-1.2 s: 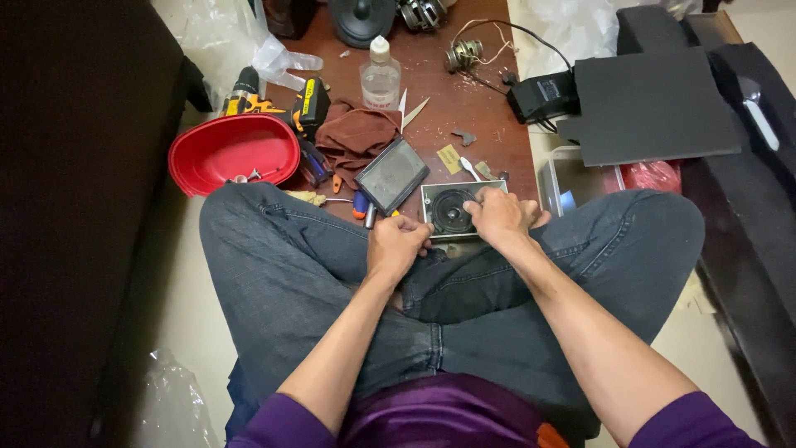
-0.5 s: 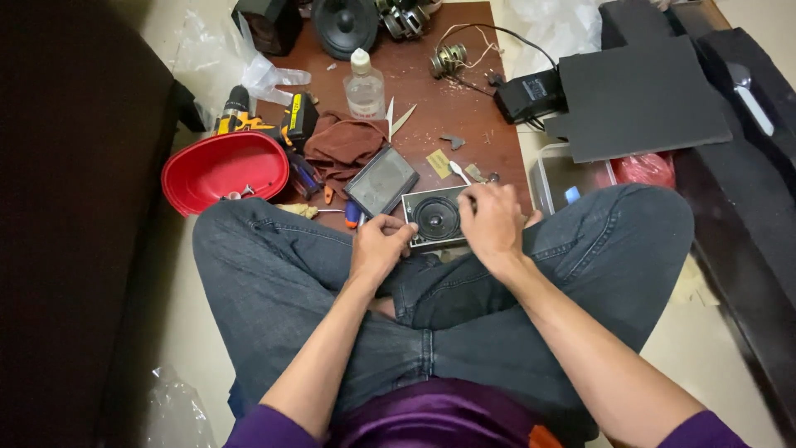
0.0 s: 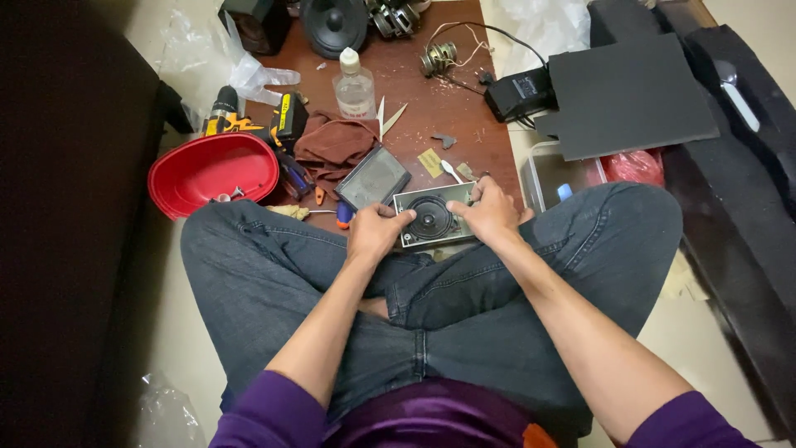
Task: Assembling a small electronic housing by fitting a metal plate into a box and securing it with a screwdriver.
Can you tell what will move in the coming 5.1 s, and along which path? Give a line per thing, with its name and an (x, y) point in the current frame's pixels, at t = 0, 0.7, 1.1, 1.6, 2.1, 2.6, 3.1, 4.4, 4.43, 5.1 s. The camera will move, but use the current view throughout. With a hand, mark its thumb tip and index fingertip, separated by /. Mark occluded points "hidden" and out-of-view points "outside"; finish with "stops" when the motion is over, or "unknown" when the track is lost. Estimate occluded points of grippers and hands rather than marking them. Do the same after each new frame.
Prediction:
grey metal mesh cover plate: (373, 179) (373, 179) (373, 179) (374, 181) (370, 167) (415, 180) (383, 181) (393, 189) (396, 190) (446, 206)
left hand: (413, 217)/(393, 220) (411, 216)/(391, 219) (411, 216)/(392, 219) (361, 201)/(342, 208) (352, 184)/(345, 187) (375, 198)/(382, 203) (347, 204)/(356, 209) (353, 205)/(361, 210) (357, 205)/(364, 210) (403, 203)/(408, 215)
right hand: (448, 205)/(471, 202) (442, 206)/(468, 198) (443, 206)/(468, 199) (465, 187)/(483, 193) (500, 174)/(498, 177) (475, 184)/(469, 189) (452, 215)/(462, 215) (462, 202)/(469, 201) (465, 195)/(470, 198) (484, 189)/(491, 189)

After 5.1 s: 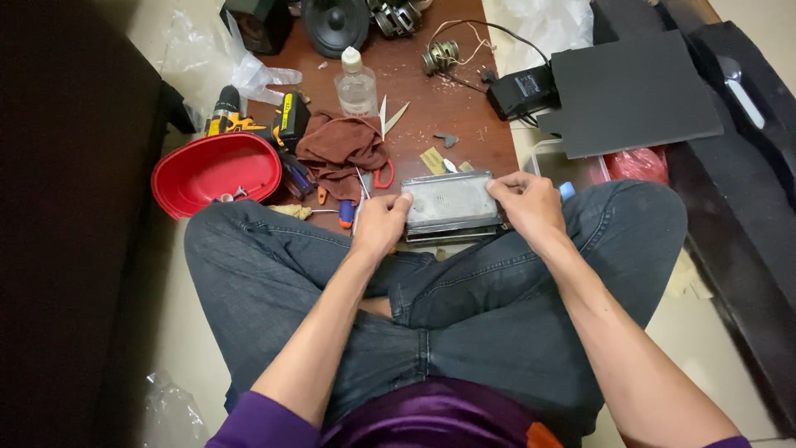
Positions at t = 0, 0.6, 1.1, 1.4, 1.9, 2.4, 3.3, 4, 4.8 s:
grey metal mesh cover plate: (450, 203) (450, 207) (447, 206) (450, 209) (448, 208) (447, 213) (456, 211) (433, 215) (413, 206)
small housing box with speaker: (453, 230) (452, 228) (450, 228) (450, 230) (450, 229) (448, 224) (443, 224) (432, 229) (415, 220)
left hand: (407, 199)/(412, 212) (410, 204)/(401, 206) (412, 203)/(401, 204) (416, 215)/(403, 211) (415, 213)/(401, 211) (422, 213)/(402, 223) (438, 221)/(386, 189) (411, 198)/(392, 205) (373, 192)/(381, 212)
right hand: (489, 185)/(496, 186) (486, 199)/(494, 194) (486, 198)/(491, 194) (488, 201)/(493, 195) (488, 200)/(495, 194) (470, 169)/(478, 185) (494, 158)/(463, 178) (484, 177)/(467, 187) (465, 204)/(452, 182)

